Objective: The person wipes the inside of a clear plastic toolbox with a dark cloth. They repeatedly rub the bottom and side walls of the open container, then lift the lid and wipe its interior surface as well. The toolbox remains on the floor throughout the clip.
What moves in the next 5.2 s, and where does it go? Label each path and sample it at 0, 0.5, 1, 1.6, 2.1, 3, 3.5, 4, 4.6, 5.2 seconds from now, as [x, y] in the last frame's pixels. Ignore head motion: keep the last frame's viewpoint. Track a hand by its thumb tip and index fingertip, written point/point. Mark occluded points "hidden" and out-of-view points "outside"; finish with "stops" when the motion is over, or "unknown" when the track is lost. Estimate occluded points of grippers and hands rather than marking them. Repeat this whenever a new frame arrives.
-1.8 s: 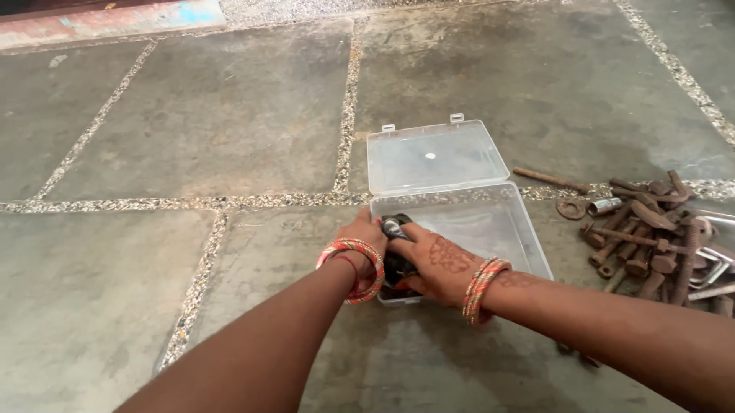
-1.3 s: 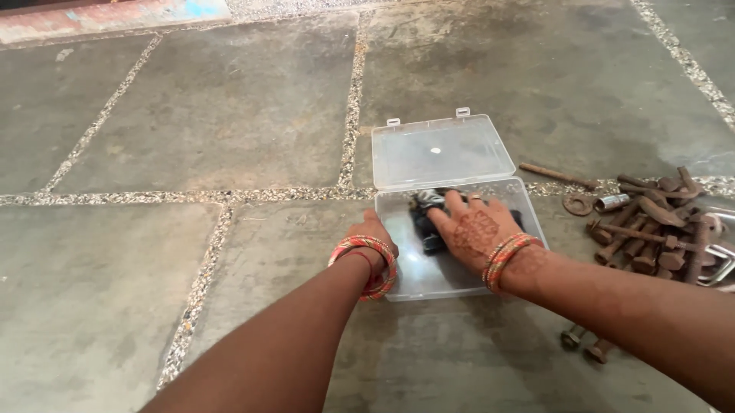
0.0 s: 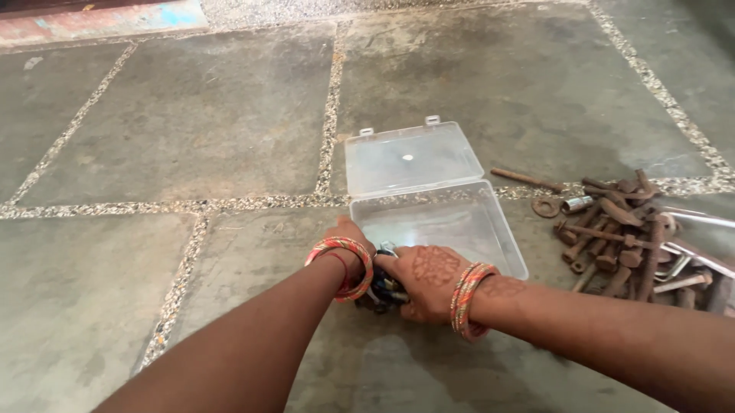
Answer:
clear plastic box with hinged lid: [427, 203] [448, 176] [467, 123] [434, 128] [453, 152] [453, 153] [453, 114] [472, 148] [454, 146] [445, 112]
dark patterned cloth: [387, 281] [473, 130] [439, 23] [490, 42] [497, 46] [536, 115] [550, 48] [557, 54] [528, 54] [532, 64]
left hand: [370, 250]/[344, 228] [394, 106]/[385, 148] [344, 63]/[391, 99] [353, 47]/[409, 85] outside/[448, 93] [471, 34]/[450, 78] [414, 7]/outside outside [449, 11]/[432, 10] [461, 70]/[452, 70]
right hand: [403, 313]/[382, 268] [469, 153]/[456, 136] [411, 92]/[446, 7] [467, 66]/[492, 36] [469, 23]/[475, 29] [504, 83]/[494, 86] outside outside outside [492, 48]/[532, 47]

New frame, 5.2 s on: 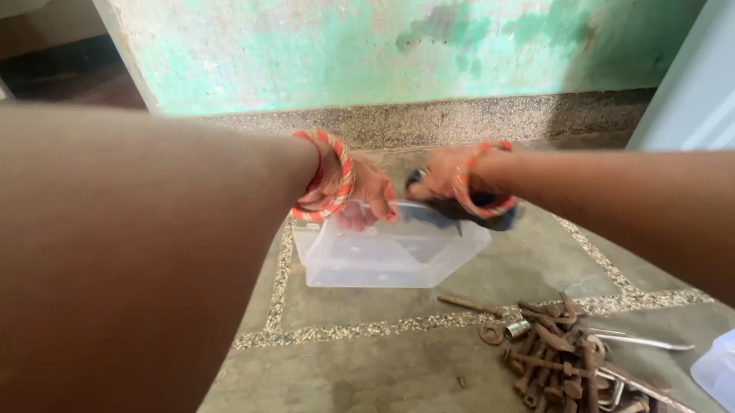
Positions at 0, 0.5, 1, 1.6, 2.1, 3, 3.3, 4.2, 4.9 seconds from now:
clear plastic box with hinged lid: [388, 244] [422, 276] [411, 302] [408, 306] [406, 306] [404, 298] [402, 298] [402, 304] [402, 306]
dark patterned cloth: [454, 209] [444, 301] [440, 339] [369, 328] [396, 304] [373, 300] [361, 321] [366, 324] [359, 321]
left hand: [394, 220]/[389, 217] [378, 310]/[382, 300] [363, 319]/[364, 319] [341, 324]/[334, 307] [339, 326]/[334, 305] [344, 328]/[339, 309] [349, 337]/[334, 315] [338, 332]/[332, 310] [337, 342]/[334, 315]
right hand: [423, 197]/[454, 196] [407, 289]/[424, 285] [405, 326]/[412, 318] [391, 367]/[357, 337] [424, 325]/[401, 296] [380, 347]/[359, 302] [364, 367]/[335, 342] [378, 344]/[360, 315] [374, 357]/[337, 350]

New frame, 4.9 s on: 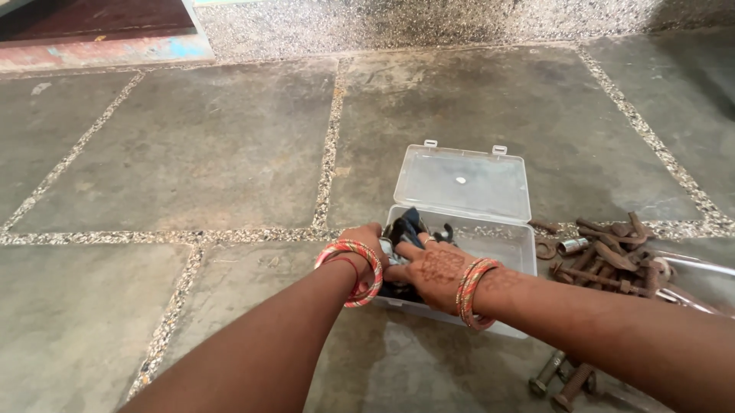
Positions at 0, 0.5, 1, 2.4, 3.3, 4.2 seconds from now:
clear plastic box with hinged lid: [459, 233] [463, 231] [464, 243] [479, 233] stops
dark patterned cloth: [409, 247] [474, 233] [426, 261] [549, 192] [623, 221] [660, 244]
left hand: [382, 266]/[378, 239] [380, 263]/[373, 255] [381, 267]/[376, 249] [469, 270]/[465, 258] [554, 249]/[544, 236] [576, 265]/[576, 264]
right hand: [425, 285]/[383, 276] [474, 271]/[465, 234] [428, 259]/[420, 237] [569, 151]/[560, 162] [625, 160]/[607, 189] [639, 181]/[654, 203]

